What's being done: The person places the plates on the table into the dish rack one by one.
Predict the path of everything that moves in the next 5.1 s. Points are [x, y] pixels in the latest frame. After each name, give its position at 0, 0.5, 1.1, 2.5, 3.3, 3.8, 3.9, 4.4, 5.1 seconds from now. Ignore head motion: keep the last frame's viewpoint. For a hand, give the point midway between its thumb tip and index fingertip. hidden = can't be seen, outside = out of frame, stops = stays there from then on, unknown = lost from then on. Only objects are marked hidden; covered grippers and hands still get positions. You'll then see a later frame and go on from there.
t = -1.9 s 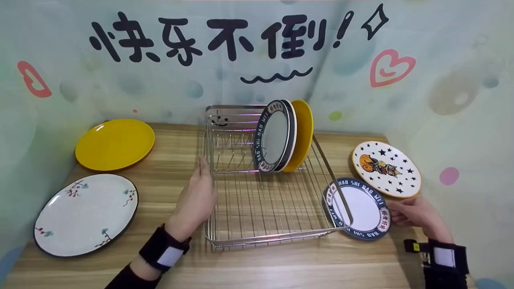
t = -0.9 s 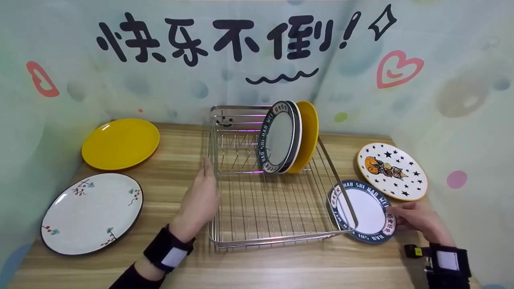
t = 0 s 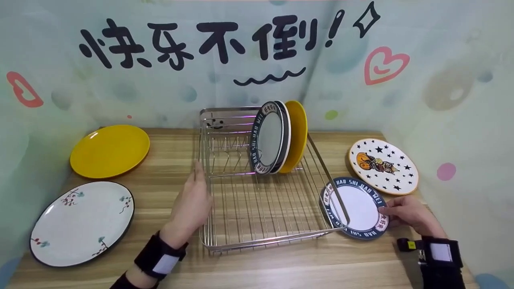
small white plate with blue lettered rim: [354, 208] [355, 208] [357, 200] [366, 185] [375, 160] [380, 136] [379, 131] [361, 116] [323, 105]
right hand: [377, 207] [378, 202] [382, 196] [390, 188] [400, 164] [407, 142] [406, 137] [390, 121] [353, 101]

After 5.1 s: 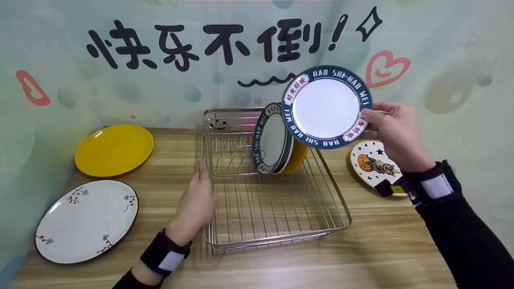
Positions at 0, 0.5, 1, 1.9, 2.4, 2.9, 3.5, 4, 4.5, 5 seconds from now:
small white plate with blue lettered rim: [327, 107] [304, 106] [284, 108] [267, 118] [266, 123] [268, 120] [268, 125] [261, 136] [260, 140] [259, 142]
right hand: [357, 104] [335, 99] [313, 97] [292, 102] [283, 97] [280, 91] [273, 97] [265, 109] [263, 113] [262, 114]

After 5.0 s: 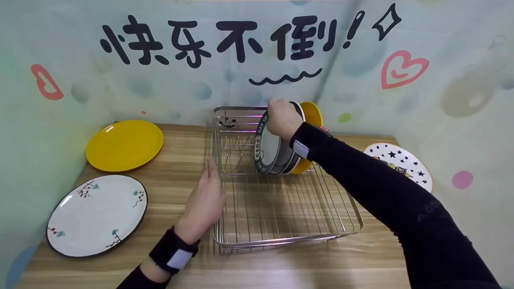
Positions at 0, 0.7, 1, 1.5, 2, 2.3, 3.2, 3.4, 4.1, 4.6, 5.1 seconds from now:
right hand: [273, 113] [277, 103] [287, 94] [319, 115] [382, 146] [414, 161] [432, 192] [427, 191] [423, 189] [419, 190] [418, 191]

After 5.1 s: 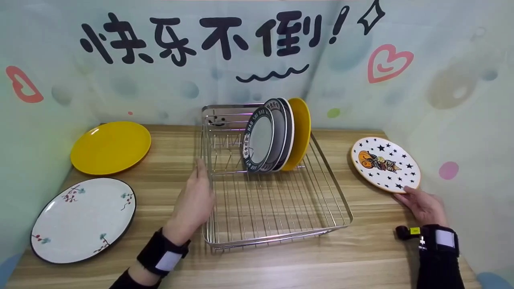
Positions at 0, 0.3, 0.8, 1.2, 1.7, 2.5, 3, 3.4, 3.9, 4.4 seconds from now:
white Halloween plate with stars and orange rim: [385, 165] [385, 165] [385, 166] [385, 165] [385, 167] [386, 168] [384, 167] [382, 165] [387, 158] [388, 155]
right hand: [406, 183] [406, 184] [405, 184] [407, 184] [406, 184] [405, 182] [404, 180] [403, 178] [406, 174] [406, 170]

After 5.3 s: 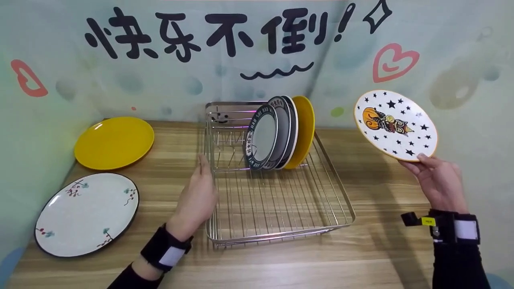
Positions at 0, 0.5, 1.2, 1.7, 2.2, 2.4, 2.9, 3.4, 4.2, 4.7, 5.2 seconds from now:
small white plate with blue lettered rim: [261, 137] [261, 137] [262, 137] [261, 137] [261, 139] [259, 145] [258, 156] hidden hidden [270, 146] [268, 145]
white Halloween plate with stars and orange rim: [395, 126] [392, 112] [362, 96] [340, 87] [310, 95] [299, 101] [284, 109] [268, 121] [264, 114] [261, 118] [255, 124]
right hand: [419, 144] [420, 129] [394, 107] [375, 92] [344, 94] [333, 98] [316, 99] [295, 96] [288, 78] [276, 86] [265, 93]

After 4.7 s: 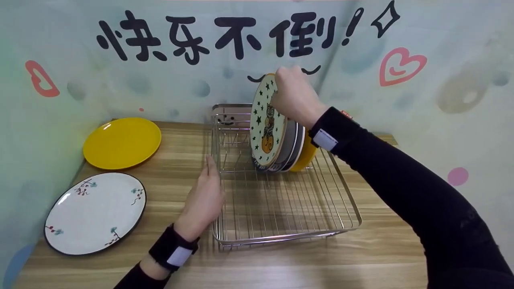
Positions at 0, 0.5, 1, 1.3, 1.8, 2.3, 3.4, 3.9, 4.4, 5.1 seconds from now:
white Halloween plate with stars and orange rim: [269, 120] [262, 126] [258, 133] stops
left hand: [212, 166] [213, 166] [214, 166] [213, 165] [213, 164] [213, 164] [212, 165] [213, 165] [211, 164] [163, 153]
right hand: [285, 88] [273, 95] [265, 105] [268, 106] [268, 105] [269, 105] [303, 97] [351, 151] [341, 187] [341, 185]

